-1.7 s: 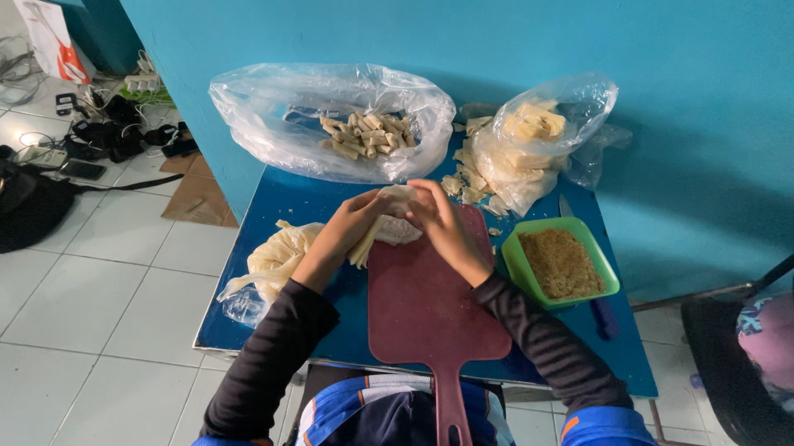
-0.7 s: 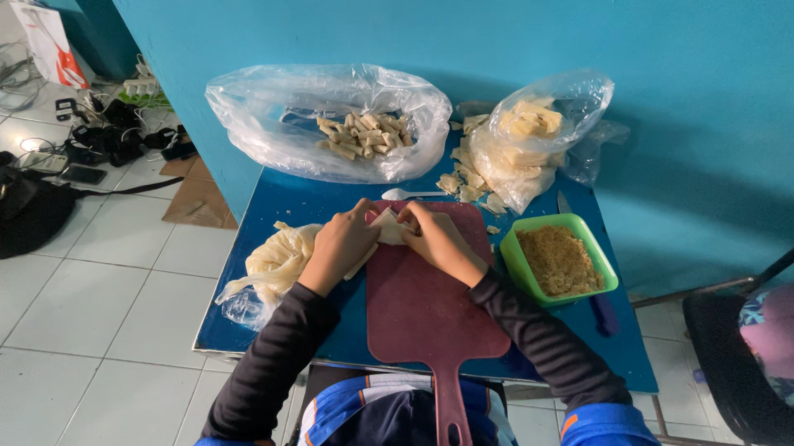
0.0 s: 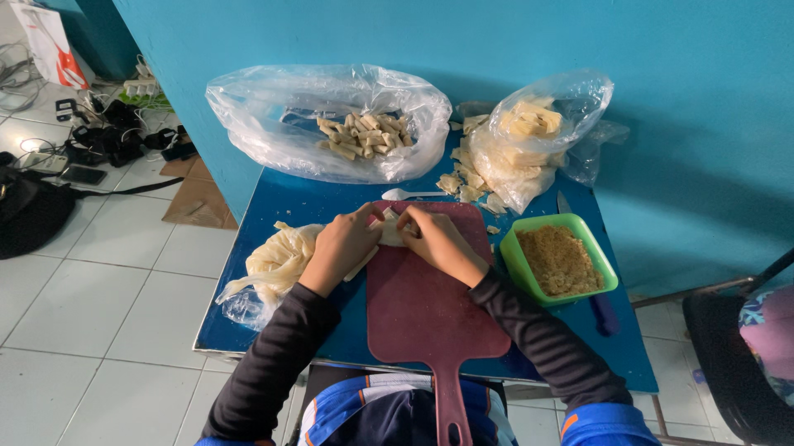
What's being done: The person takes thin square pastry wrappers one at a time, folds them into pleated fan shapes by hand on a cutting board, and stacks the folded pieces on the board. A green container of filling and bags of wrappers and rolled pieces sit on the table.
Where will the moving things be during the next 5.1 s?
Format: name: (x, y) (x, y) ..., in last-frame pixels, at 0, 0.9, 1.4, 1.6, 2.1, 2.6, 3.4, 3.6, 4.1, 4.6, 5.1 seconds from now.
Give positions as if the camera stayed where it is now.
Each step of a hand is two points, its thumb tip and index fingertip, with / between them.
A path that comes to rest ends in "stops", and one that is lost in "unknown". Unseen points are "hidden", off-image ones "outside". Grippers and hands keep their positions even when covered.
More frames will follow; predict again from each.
bunch of pale yellow pastry wrappers: (360, 261) (405, 210) (401, 199) (400, 197) (403, 203) (394, 220) (361, 253) (356, 260) (350, 270) (349, 273) (386, 222)
thin pale pastry wrapper: hidden hidden hidden hidden (414, 206) (428, 201) (400, 221) (401, 226) (394, 242) (394, 245) (394, 256)
left hand: (378, 226)/(380, 214) (394, 209)/(404, 208) (384, 200)/(400, 195) (384, 202)/(401, 194) (395, 214)/(405, 198) (384, 207)/(392, 198) (391, 217)/(396, 210) (385, 221)/(383, 204) (381, 240)/(375, 229) (379, 242)/(377, 233) (378, 212)/(379, 192)
right hand: (404, 237)/(404, 226) (419, 206)/(426, 182) (397, 235)/(403, 218) (403, 223)/(405, 211) (425, 198)/(421, 200) (460, 178)/(455, 179) (426, 205)/(415, 202) (420, 213)/(418, 214) (408, 238)/(413, 230) (408, 241)/(413, 235) (400, 236)/(401, 221)

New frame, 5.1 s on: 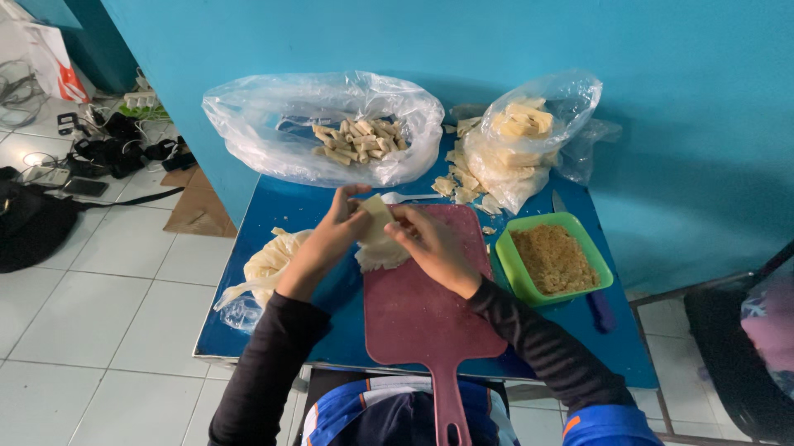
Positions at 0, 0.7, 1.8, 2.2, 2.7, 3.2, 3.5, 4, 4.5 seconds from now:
bunch of pale yellow pastry wrappers: (375, 221) (390, 207) (393, 206) (391, 208) (394, 212) stops
left hand: (367, 211)/(368, 191) (375, 214)/(377, 193) (386, 229)/(380, 186) (385, 227)/(384, 191) (389, 232)/(383, 193) (390, 234)/(382, 194) (385, 226)/(380, 193) (386, 225)/(383, 197) (381, 219)/(390, 191)
right hand: (388, 234)/(390, 219) (391, 234)/(395, 220) (403, 227)/(406, 219) (400, 231)/(402, 222) (407, 222)/(406, 219) (402, 226)/(404, 224) (415, 210)/(409, 212) (415, 211)/(403, 217) (395, 245)/(396, 214)

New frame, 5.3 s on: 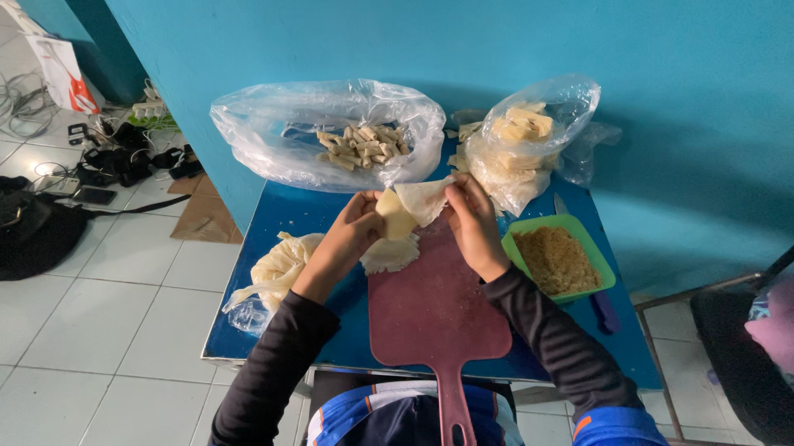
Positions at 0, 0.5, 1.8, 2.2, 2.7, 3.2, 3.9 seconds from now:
bunch of pale yellow pastry wrappers: (393, 216) (388, 242) (352, 274) (346, 283) (344, 277) (400, 212) (397, 211)
thin pale pastry wrapper: (424, 199) (430, 196) (397, 243) (392, 249) (390, 249) (398, 254) (398, 254)
left hand: (383, 214)/(390, 196) (373, 217)/(396, 215) (383, 242)/(381, 232) (380, 258)/(380, 240) (377, 233)/(371, 228) (393, 217)/(392, 199) (387, 214)/(397, 217)
right hand: (449, 188)/(443, 187) (458, 181)/(447, 177) (409, 240)/(406, 234) (405, 251)/(408, 245) (405, 252)/(410, 241) (410, 224)/(412, 208) (403, 236)/(406, 228)

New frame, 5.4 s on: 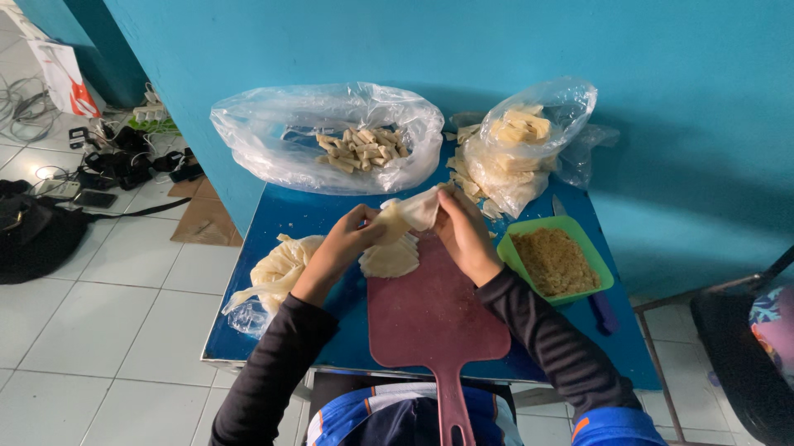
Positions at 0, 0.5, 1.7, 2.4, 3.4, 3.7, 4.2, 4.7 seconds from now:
bunch of pale yellow pastry wrappers: (390, 225) (371, 261) (343, 286) (342, 285) (400, 233) (401, 226) (406, 224) (408, 232)
thin pale pastry wrapper: (421, 208) (404, 222) (395, 259) (395, 261) (398, 267) stops
left hand: (383, 225)/(384, 220) (384, 216)/(405, 227) (378, 265)/(379, 256) (380, 249)/(378, 250) (394, 233)/(398, 222) (396, 230)/(403, 219) (407, 243)/(408, 216) (401, 235)/(405, 218)
right hand: (445, 192)/(436, 192) (423, 213)/(413, 211) (410, 262)/(415, 257) (415, 266)/(419, 259) (420, 235)/(420, 218) (415, 247)/(415, 231) (419, 238)/(420, 228) (424, 223)/(422, 225)

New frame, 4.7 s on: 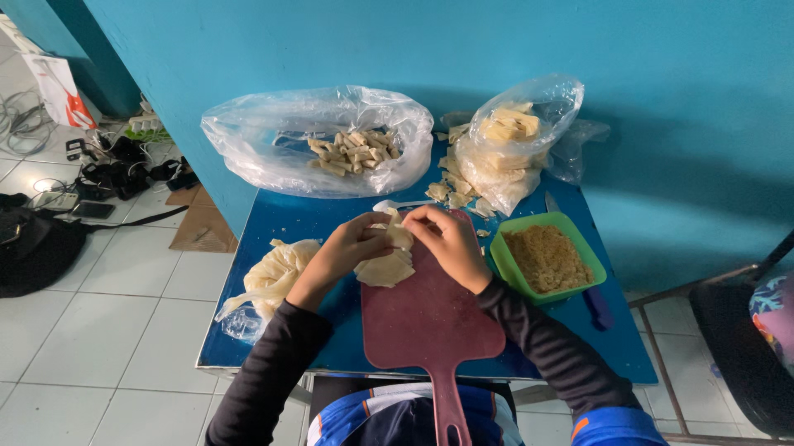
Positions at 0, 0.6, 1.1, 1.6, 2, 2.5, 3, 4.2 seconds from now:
bunch of pale yellow pastry wrappers: (395, 232) (359, 235) (360, 274) (342, 296) (337, 297) (356, 262) (394, 249) (392, 232)
thin pale pastry wrapper: hidden (440, 204) (394, 242) (386, 268) (383, 269) stops
left hand: (388, 235)/(392, 218) (356, 215)/(366, 207) (387, 245)/(390, 244) (374, 271)/(367, 254) (372, 273)/(371, 265) (365, 232)/(368, 225) (388, 244)/(389, 245) (387, 247)/(394, 230)
right hand: (409, 222)/(408, 223) (465, 186)/(454, 184) (417, 227)/(403, 220) (400, 271)/(402, 260) (396, 271)/(399, 263) (394, 269)/(395, 252) (411, 238)/(412, 225) (401, 254)/(401, 244)

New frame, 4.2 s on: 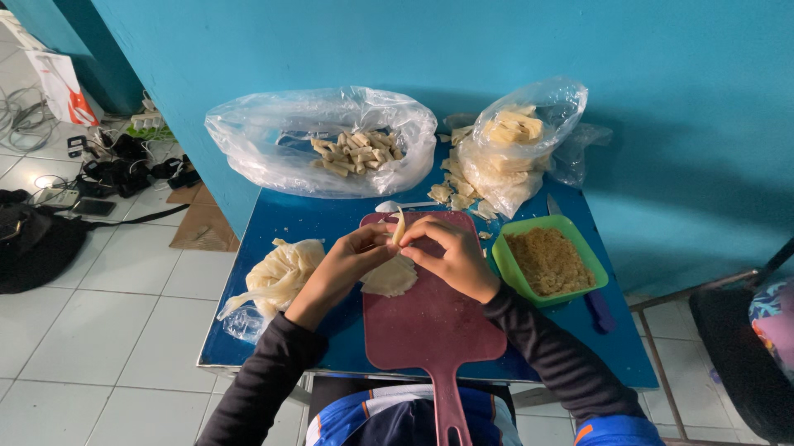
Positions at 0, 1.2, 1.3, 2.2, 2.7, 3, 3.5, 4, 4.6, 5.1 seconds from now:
bunch of pale yellow pastry wrappers: (397, 232) (398, 227) (398, 227) (380, 230) (370, 271) (352, 297) hidden hidden (416, 251) (407, 254)
thin pale pastry wrapper: hidden hidden hidden (420, 221) (389, 245) (397, 267) (394, 278) (395, 278) (401, 283) (401, 283)
left hand: (392, 247)/(399, 230) (389, 243)/(397, 225) (391, 243)/(399, 224) (349, 218)/(357, 212) (382, 235)/(396, 238) (385, 268)/(386, 256) (383, 286)/(371, 263) (384, 278)/(364, 253) (396, 256)/(403, 250) (395, 255)/(403, 248)
right hand: (406, 253)/(406, 243) (406, 250)/(409, 239) (406, 249)/(410, 238) (455, 207)/(448, 203) (409, 244)/(403, 233) (412, 257)/(406, 254) (409, 281)/(414, 266) (409, 273)/(418, 254) (426, 243)/(423, 232) (416, 255)/(414, 247)

